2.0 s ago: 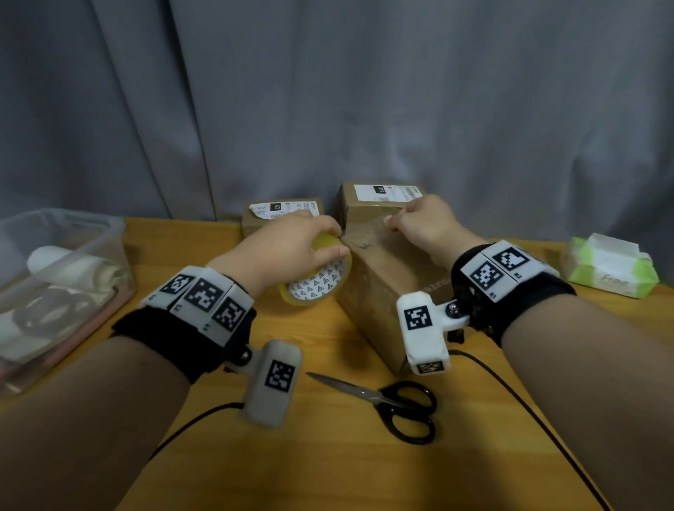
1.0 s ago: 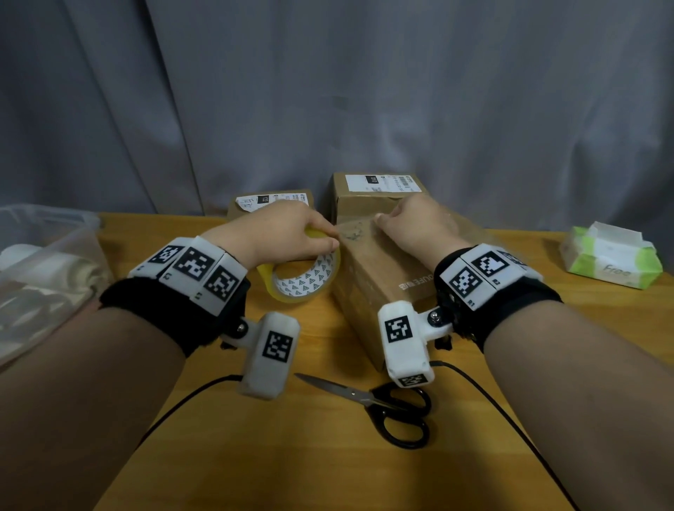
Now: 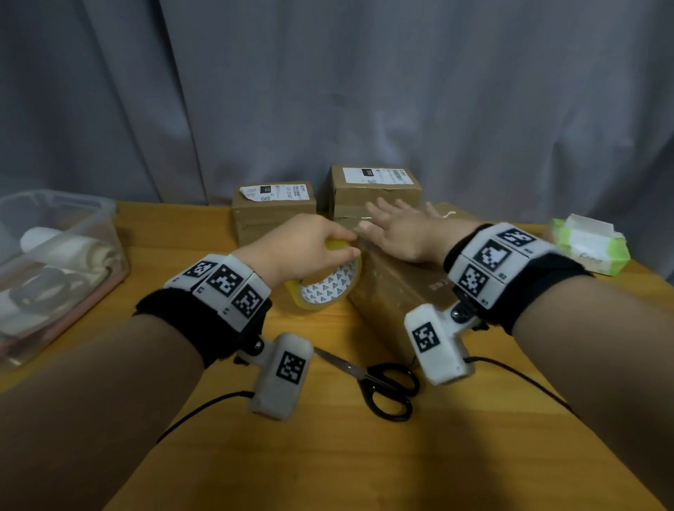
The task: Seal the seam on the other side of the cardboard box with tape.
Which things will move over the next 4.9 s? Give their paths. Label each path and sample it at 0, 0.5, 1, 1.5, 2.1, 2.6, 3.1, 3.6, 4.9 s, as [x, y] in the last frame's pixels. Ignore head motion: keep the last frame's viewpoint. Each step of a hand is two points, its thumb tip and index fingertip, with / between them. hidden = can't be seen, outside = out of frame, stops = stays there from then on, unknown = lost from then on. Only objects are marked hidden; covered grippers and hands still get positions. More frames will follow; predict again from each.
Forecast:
yellow packing tape roll: [324, 278] [330, 278] [310, 300] [302, 308] [316, 313] [322, 316] [323, 317] [332, 311] [326, 319]
large brown cardboard box: [411, 276] [432, 262] [441, 252] [448, 252] [449, 256] [430, 268] [438, 262] [448, 260] [428, 270]
black-handled scissors: [370, 379] [370, 379] [370, 379] [370, 379] [370, 379] [370, 379] [370, 379] [370, 379] [448, 343]
left hand: [359, 252]/[356, 237] [349, 259]/[340, 239] [343, 283]/[342, 255] [335, 290]/[329, 266] [341, 268]/[331, 284] [350, 267]/[338, 282] [352, 273]/[342, 281] [355, 265]/[348, 276] [355, 275]/[349, 283]
right hand: [361, 221]/[367, 203] [359, 227]/[362, 212] [358, 240]/[367, 211] [353, 242]/[372, 213] [363, 242]/[381, 211] [366, 249]/[386, 215] [364, 246]/[394, 210] [369, 243]/[401, 209] [443, 357]/[464, 360]

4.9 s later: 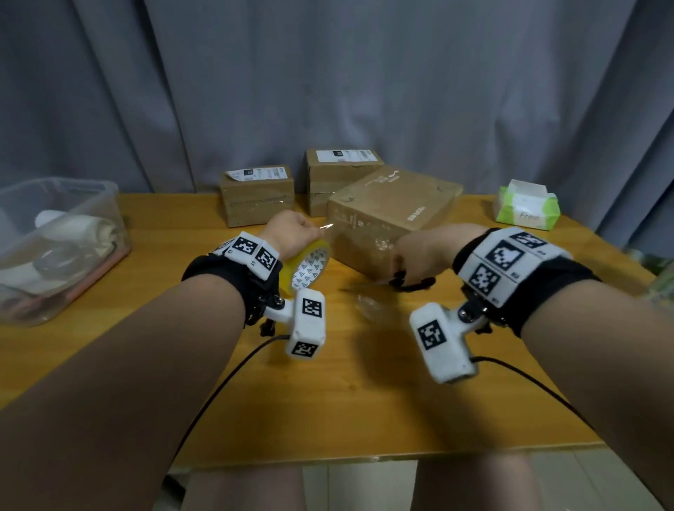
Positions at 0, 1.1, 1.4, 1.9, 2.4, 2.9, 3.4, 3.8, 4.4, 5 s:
yellow packing tape roll: [305, 267] [319, 263] [311, 262] [310, 267] [317, 266] [286, 286] [279, 259] [280, 260] [288, 266] [286, 272]
black-handled scissors: [405, 280] [405, 256] [386, 253] [377, 254] [383, 257] [359, 292] stops
left hand: [326, 229]/[322, 237] [335, 236]/[327, 242] [335, 239]/[320, 245] [332, 243]/[319, 248] [336, 247]/[324, 249] [309, 243]/[300, 247] [296, 216]/[295, 222] [300, 218]/[298, 224] [310, 228]/[310, 232] [308, 233]/[308, 225]
right hand: [398, 284]/[413, 285] [388, 265]/[407, 277] [371, 261]/[391, 274] [361, 259]/[377, 270] [367, 270]/[378, 270] [367, 312]/[371, 295] [329, 227]/[336, 187] [336, 209]/[339, 187] [308, 231]/[316, 210] [311, 226]/[315, 231]

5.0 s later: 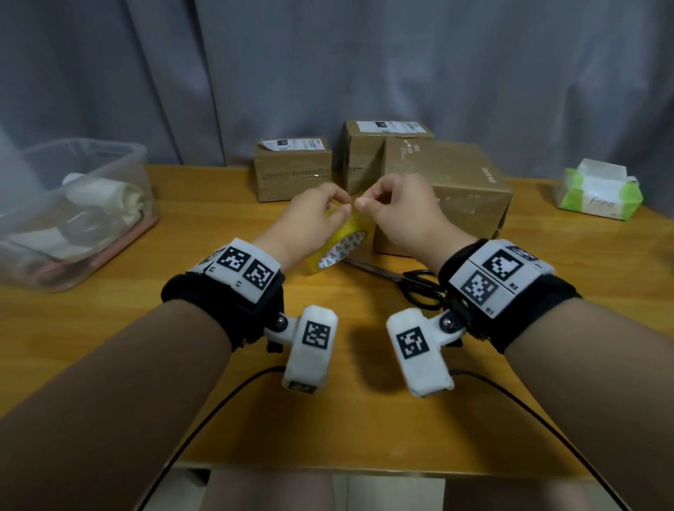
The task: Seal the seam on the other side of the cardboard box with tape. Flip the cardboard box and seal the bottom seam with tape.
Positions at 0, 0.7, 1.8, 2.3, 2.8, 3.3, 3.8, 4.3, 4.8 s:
yellow packing tape roll: [337, 241] [332, 245] [248, 233] [264, 232] [280, 231] stops
large brown cardboard box: [444, 196] [444, 196] [444, 196] [440, 199] [424, 169] [407, 179] [405, 178] [436, 181] [419, 176]
left hand: [352, 205]/[352, 197] [353, 200]/[348, 203] [311, 236]/[312, 207] [412, 174]/[401, 164] [394, 201]/[376, 205] [348, 128]/[335, 112] [368, 136]/[373, 132] [486, 178]/[461, 148] [412, 153]/[384, 124]
right hand: [358, 195]/[361, 203] [369, 191]/[385, 169] [433, 169]/[431, 174] [489, 169]/[511, 186] [452, 128]/[480, 124] [449, 184]/[433, 141] [476, 135]/[467, 111] [478, 141]/[478, 138] [442, 152]/[422, 140]

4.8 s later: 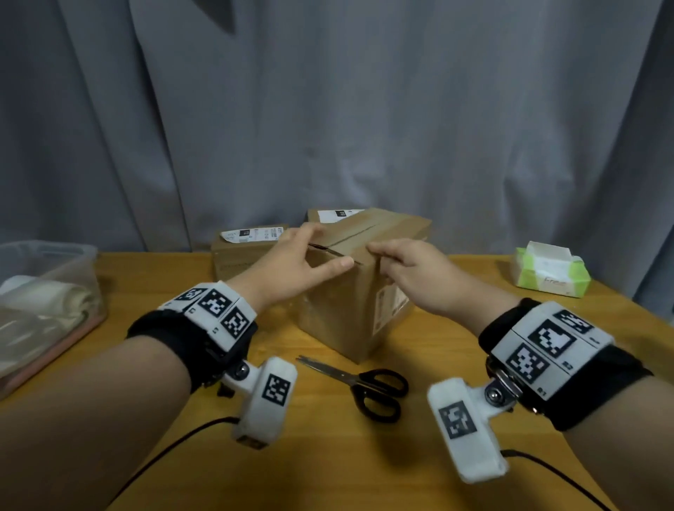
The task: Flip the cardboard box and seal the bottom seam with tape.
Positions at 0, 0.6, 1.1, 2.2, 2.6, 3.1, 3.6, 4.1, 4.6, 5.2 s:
yellow packing tape roll: [218, 344] [218, 344] [198, 355] [274, 146] [293, 148] [287, 161] [309, 192] [295, 170] [326, 194] [323, 200]
large brown cardboard box: [360, 282] [354, 290] [333, 287] [339, 288] stops
left hand: [352, 261]/[330, 227] [303, 294]/[302, 223] [261, 324]/[234, 291] [273, 152]/[288, 162] [284, 158]/[280, 160] [271, 158]/[269, 164] [251, 206]/[252, 214] [245, 219]/[244, 220] [237, 250]/[236, 251] [264, 261]/[268, 274]
right hand: [383, 256]/[366, 242] [322, 236]/[340, 232] [306, 239]/[310, 223] [274, 178]/[280, 168] [299, 191]/[305, 191] [288, 173]/[308, 185] [277, 187]/[315, 181] [287, 150]/[323, 155] [294, 189]/[321, 186] [290, 193]/[315, 189]

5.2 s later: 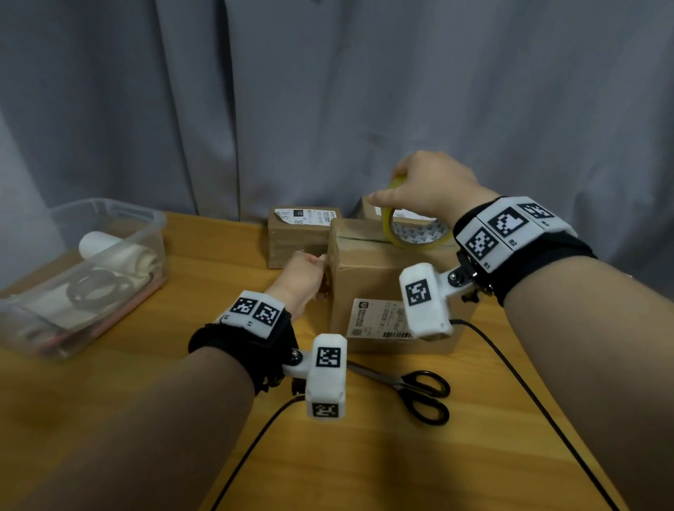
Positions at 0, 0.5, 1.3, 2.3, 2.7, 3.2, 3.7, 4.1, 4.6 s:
yellow packing tape roll: [418, 215] [415, 215] [418, 207] [457, 212] [411, 212] [483, 228] [473, 232] [496, 251] [487, 282]
large brown cardboard box: [392, 287] [393, 289] [397, 289] [408, 290] [368, 292] stops
left hand: [326, 252]/[326, 264] [356, 224]/[332, 229] [358, 236]/[342, 215] [444, 283]/[400, 226] [393, 283]/[345, 228] [397, 283]/[355, 222] [424, 293]/[396, 225] [424, 294]/[397, 226] [434, 296]/[420, 238]
right hand: [368, 191]/[391, 188] [381, 178]/[394, 194] [397, 162]/[414, 184] [461, 159]/[460, 188] [415, 158]/[432, 186] [438, 196]/[475, 204] [435, 202]/[469, 210] [452, 226]/[483, 230] [434, 248]/[474, 261]

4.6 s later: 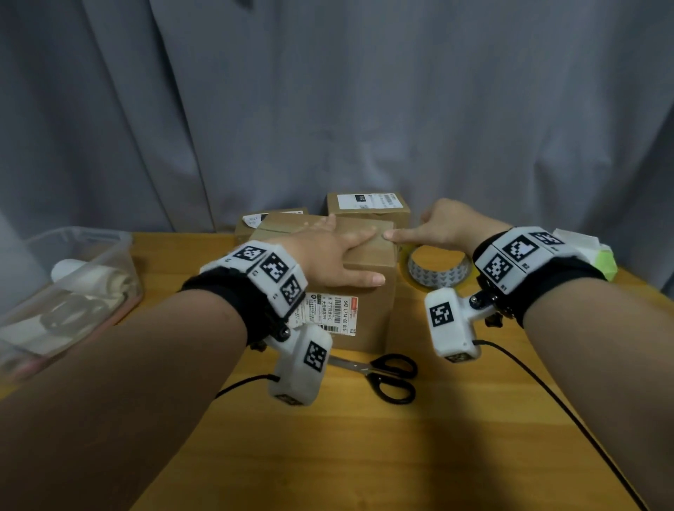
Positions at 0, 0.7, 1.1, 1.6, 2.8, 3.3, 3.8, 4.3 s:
yellow packing tape roll: [438, 260] [432, 267] [432, 268] [436, 254] [296, 167] [350, 167] [391, 174] [385, 173]
large brown cardboard box: [332, 284] [334, 284] [338, 279] [345, 282] [316, 267] [332, 265] stops
left hand: [382, 280]/[371, 226] [370, 286]/[356, 213] [380, 282]/[385, 217] [393, 284]/[393, 209] [294, 207]/[278, 190] [314, 212]/[289, 184] [326, 215]/[296, 188] [357, 216]/[325, 184]
right hand: [383, 234]/[425, 242] [379, 234]/[421, 244] [388, 228]/[425, 246] [440, 203]/[452, 222] [258, 128]/[272, 132] [316, 116]/[340, 126] [346, 140]/[365, 148] [352, 126]/[361, 133]

